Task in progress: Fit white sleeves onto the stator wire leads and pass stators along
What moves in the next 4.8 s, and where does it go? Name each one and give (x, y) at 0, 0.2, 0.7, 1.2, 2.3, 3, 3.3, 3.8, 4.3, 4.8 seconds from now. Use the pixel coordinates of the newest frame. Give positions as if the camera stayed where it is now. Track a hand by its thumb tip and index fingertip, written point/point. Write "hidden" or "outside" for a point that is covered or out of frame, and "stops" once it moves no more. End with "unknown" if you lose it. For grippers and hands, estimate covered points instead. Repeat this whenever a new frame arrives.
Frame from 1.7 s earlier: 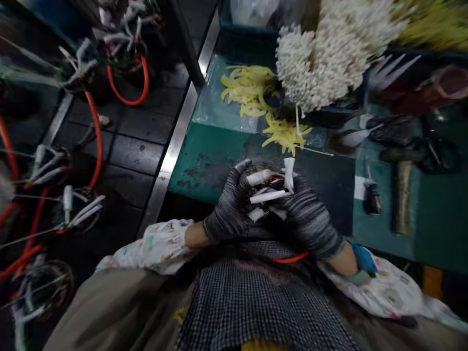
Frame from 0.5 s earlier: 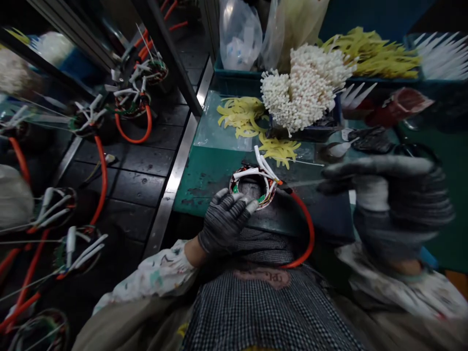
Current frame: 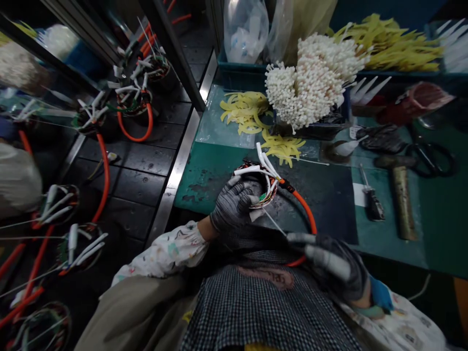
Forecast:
white cable tie: (275, 223) (259, 184) hidden hidden hidden hidden (279, 175) stops
white cable tie: hidden hidden hidden hidden hidden hidden hidden hidden (286, 221) (267, 219)
left hand: (264, 207)/(256, 199) (263, 209)/(259, 202) (264, 207)/(262, 202) (264, 208)/(261, 202) (239, 205)/(252, 203) unknown
right hand: (296, 242)/(280, 236) (269, 221)/(262, 212) (264, 181)/(257, 184) (263, 198)/(258, 197) (259, 177)/(254, 159) (301, 145)/(306, 133) (298, 136)/(312, 117) (317, 119)/(322, 117) (312, 191)/(324, 189) (295, 229)/(311, 239)

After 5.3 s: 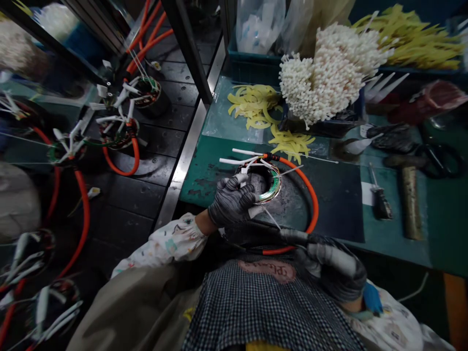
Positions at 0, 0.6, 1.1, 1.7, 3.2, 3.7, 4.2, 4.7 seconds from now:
stator with orange cable and white sleeves: (260, 181) (261, 181) (258, 184) (259, 183) (259, 179) (265, 204) (278, 202) (296, 185)
small white glue bottle: (356, 146) (356, 146) (356, 146) (356, 146) (296, 203) (283, 228) (299, 225) (322, 212)
white cable tie: (272, 218) (264, 213) hidden hidden (255, 201) (266, 245) (279, 242) (297, 233)
left hand: (261, 206)/(256, 197) (261, 207)/(257, 196) (262, 208)/(256, 198) (259, 207)/(254, 199) (251, 172)/(254, 158) (259, 211)/(262, 189) (268, 213)/(282, 184) (311, 183)/(308, 173)
right hand: (299, 238)/(276, 240) (278, 234)/(265, 229) (265, 181)/(260, 181) (264, 194)/(258, 192) (295, 204)/(296, 192) (276, 234)/(277, 214) (287, 230)/(284, 216) (304, 212)/(308, 203)

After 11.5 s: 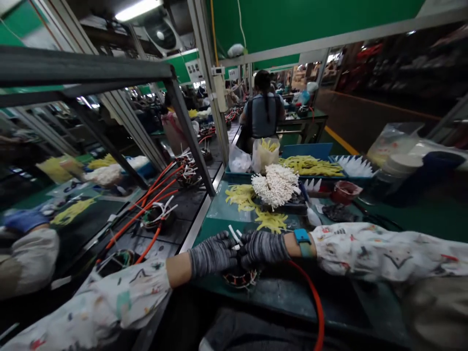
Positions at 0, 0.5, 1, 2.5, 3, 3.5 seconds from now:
stator with orange cable and white sleeves: (240, 269) (239, 266) (256, 262) hidden (241, 261) (239, 261)
curved yellow insulation strip: hidden hidden hidden (235, 220) (248, 274) hidden
left hand: (236, 261)/(241, 260) (221, 271)/(229, 267) (276, 299)/(269, 254) (231, 227)/(231, 220) (247, 286)/(246, 270) (219, 260)/(222, 240)

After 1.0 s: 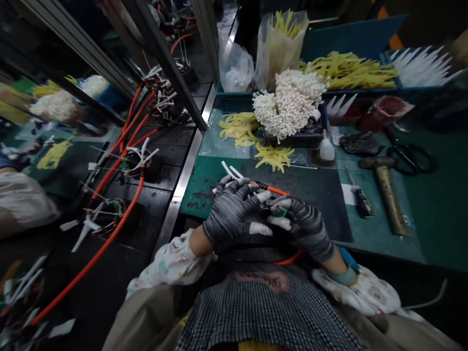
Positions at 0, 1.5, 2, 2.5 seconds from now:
stator with orange cable and white sleeves: (252, 201) hidden (237, 199) (235, 198)
curved yellow insulation strip: hidden (229, 159) (244, 209) hidden
left hand: (270, 230)/(267, 193) (224, 166)/(224, 159) (242, 218)/(242, 206) (213, 199)/(216, 180)

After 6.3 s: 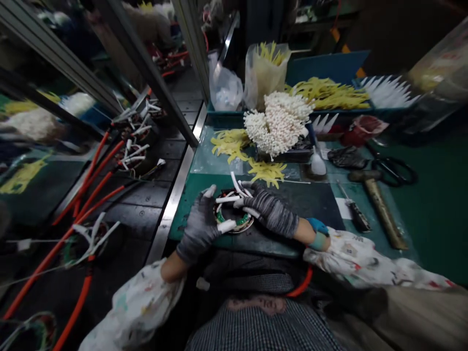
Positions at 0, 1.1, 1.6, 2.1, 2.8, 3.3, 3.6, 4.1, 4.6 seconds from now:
left hand: (231, 216)/(221, 187) (250, 230)/(244, 224) (251, 228)/(243, 225) (250, 226)/(244, 224) (252, 228)/(243, 225) (253, 229)/(243, 223) (251, 227)/(243, 224) (251, 227)/(247, 219) (231, 228)/(240, 221)
right hand: (241, 209)/(235, 211) (291, 221)/(299, 221) (286, 245)/(291, 249) unknown

